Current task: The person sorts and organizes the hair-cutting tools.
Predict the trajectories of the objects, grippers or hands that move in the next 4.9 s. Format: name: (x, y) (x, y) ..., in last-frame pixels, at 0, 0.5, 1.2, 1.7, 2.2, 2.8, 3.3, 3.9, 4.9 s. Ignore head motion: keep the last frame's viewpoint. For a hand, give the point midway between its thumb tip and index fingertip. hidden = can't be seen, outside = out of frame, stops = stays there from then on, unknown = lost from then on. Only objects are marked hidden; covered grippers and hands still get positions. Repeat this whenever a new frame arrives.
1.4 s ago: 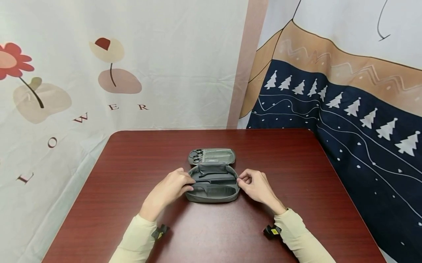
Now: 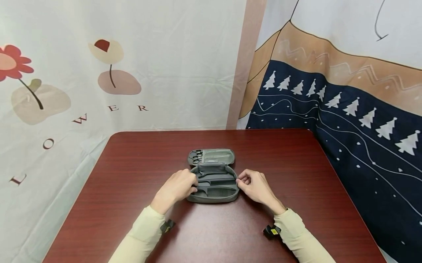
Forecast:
left hand: (189, 191) (190, 191) (189, 191) (187, 191) (188, 192) (196, 180) (189, 158) (181, 151) (184, 158)

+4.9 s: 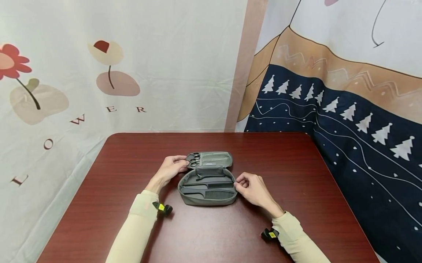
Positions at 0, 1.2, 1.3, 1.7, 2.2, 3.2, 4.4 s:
left hand: (182, 160) (180, 155) (180, 155) (179, 156) (178, 158) (178, 170) (178, 178)

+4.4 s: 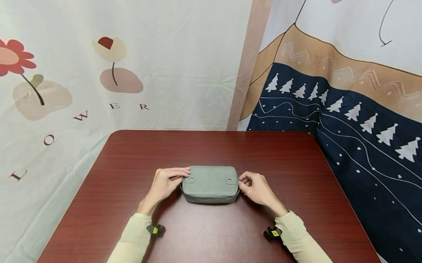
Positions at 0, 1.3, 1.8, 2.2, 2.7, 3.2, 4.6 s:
left hand: (180, 176) (195, 180) stops
right hand: (233, 184) (234, 184) (233, 184) (233, 184) (234, 184) (233, 180) (227, 168)

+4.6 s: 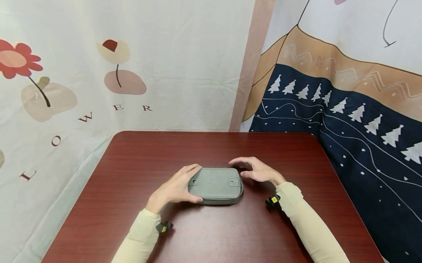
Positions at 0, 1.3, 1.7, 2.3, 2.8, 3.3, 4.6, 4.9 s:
right hand: (230, 170) (225, 170) (226, 170) (229, 170) (235, 173) (239, 179) (241, 197) (237, 201)

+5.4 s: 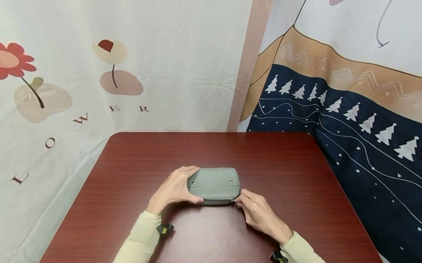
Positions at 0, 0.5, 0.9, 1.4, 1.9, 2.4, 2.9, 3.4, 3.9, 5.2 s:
right hand: (231, 204) (225, 204) (216, 206) (206, 207) (204, 206) (201, 210) (206, 206) (214, 190) (219, 185) (220, 185)

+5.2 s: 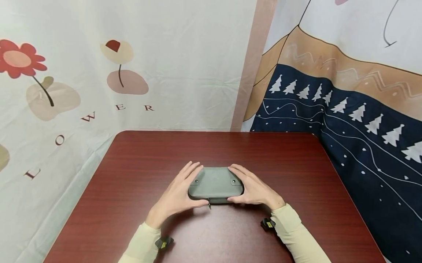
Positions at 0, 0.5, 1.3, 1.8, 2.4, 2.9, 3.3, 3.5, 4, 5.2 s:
left hand: (200, 184) (201, 192) (202, 214) (203, 210) (200, 207) (200, 205) (194, 206) (190, 205) (180, 202) (177, 179)

